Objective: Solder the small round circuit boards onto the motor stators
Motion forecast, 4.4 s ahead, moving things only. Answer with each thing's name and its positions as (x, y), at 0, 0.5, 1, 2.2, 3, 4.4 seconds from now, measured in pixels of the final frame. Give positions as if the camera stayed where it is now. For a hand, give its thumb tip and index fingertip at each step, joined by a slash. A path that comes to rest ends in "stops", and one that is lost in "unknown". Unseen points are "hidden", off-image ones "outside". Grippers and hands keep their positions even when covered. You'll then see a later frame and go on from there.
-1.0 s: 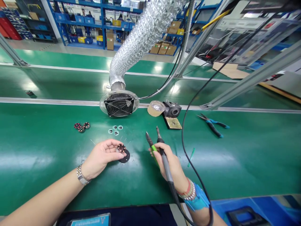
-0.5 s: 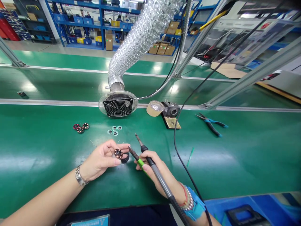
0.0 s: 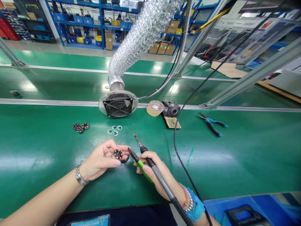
soldering iron: (155, 168) (155, 168) (155, 168) (156, 168) (156, 168) (137, 161)
green-handled cutters: (140, 163) (140, 163) (140, 163) (141, 164) (142, 164) (156, 145)
copper-wound motor stator: (118, 154) (118, 154) (118, 155) (121, 159) (121, 159) (126, 155)
left hand: (120, 164)/(117, 153) (120, 164)/(117, 152) (120, 164)/(116, 152) (121, 166)/(123, 158) (120, 168)/(123, 158) (126, 164)/(122, 151)
right hand: (144, 165)/(140, 159) (144, 166)/(140, 159) (144, 166)/(140, 158) (146, 166)/(142, 159) (145, 166)/(141, 159) (128, 159)/(127, 151)

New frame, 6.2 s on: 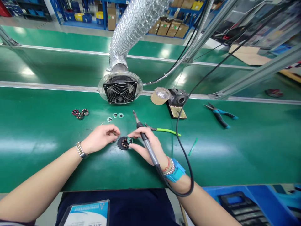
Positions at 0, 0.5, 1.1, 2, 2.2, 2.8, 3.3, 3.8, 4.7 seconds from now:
soldering iron: (147, 144) (140, 147) (140, 147) (143, 146) (137, 149) (138, 150) (161, 157) (159, 160) (157, 160)
left hand: (121, 136)/(121, 136) (123, 137)/(122, 139) (121, 151)/(123, 149) (125, 142)/(123, 144) (126, 142)/(123, 145) (125, 140)/(122, 143) (123, 141)/(121, 143) stops
right hand: (129, 144)/(134, 133) (126, 148)/(127, 138) (128, 146)/(126, 137) (129, 144)/(127, 137) (129, 143)/(123, 139) (129, 143)/(123, 142) (146, 152)/(141, 141) (143, 154)/(135, 151) (143, 154)/(134, 151)

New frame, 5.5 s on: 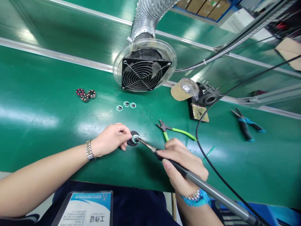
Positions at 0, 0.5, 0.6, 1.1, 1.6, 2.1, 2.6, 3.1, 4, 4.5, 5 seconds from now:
soldering iron: (187, 175) (180, 164) (169, 162) (153, 150) (155, 153) (154, 150) (154, 149) (197, 117) (179, 182) (178, 181) (184, 168)
right hand: (163, 161)/(158, 154) (160, 152)/(163, 141) (150, 148)/(150, 139) (138, 143)/(139, 133) (139, 144)/(140, 135) (140, 144)/(142, 133) (139, 142)/(142, 131) (184, 111)/(181, 108) (158, 164)/(149, 158) (157, 163)/(148, 158) (162, 154)/(162, 141)

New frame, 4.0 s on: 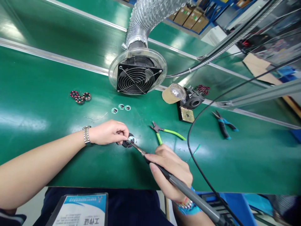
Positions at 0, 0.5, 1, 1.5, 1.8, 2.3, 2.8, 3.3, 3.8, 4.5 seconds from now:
soldering iron: (172, 179) (171, 179) (175, 166) (148, 153) (148, 152) (150, 153) (147, 154) (147, 158) (189, 158) (185, 156)
left hand: (127, 139)/(125, 142) (125, 139)/(126, 142) (125, 139)/(125, 142) (121, 146)/(120, 147) (129, 150)/(127, 151) (131, 143)/(128, 147) (129, 142)/(127, 145) stops
right hand: (152, 164)/(145, 158) (151, 163)/(143, 159) (156, 155)/(156, 142) (134, 145)/(132, 136) (134, 144)/(133, 135) (137, 143)/(131, 138) (136, 144)/(130, 139) (138, 147)/(130, 143) (161, 148)/(158, 144) (157, 151)/(154, 148)

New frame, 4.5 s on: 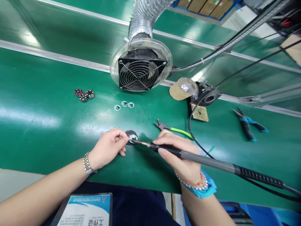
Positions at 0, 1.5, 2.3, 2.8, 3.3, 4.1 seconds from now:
soldering iron: (189, 156) (192, 155) (145, 150) (160, 145) (159, 146) (157, 147)
left hand: (129, 139)/(128, 142) (130, 138)/(128, 142) (130, 142)/(130, 132) (137, 141)/(134, 130) (133, 139)/(134, 135) (133, 138)/(131, 134)
right hand: (158, 149)/(154, 146) (166, 146)/(163, 133) (133, 142)/(133, 134) (137, 145)/(147, 132) unknown

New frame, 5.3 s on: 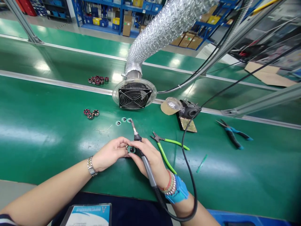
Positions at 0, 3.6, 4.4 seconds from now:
soldering iron: (145, 161) hidden (175, 154)
copper-wound motor stator: (131, 149) (78, 71) (78, 71)
small round green circuit board: (131, 149) (78, 70) (78, 70)
bunch of motor stators: (102, 80) hidden (74, 117)
left hand: (132, 151)/(133, 146) (80, 105)/(79, 108) (108, 117)/(107, 112)

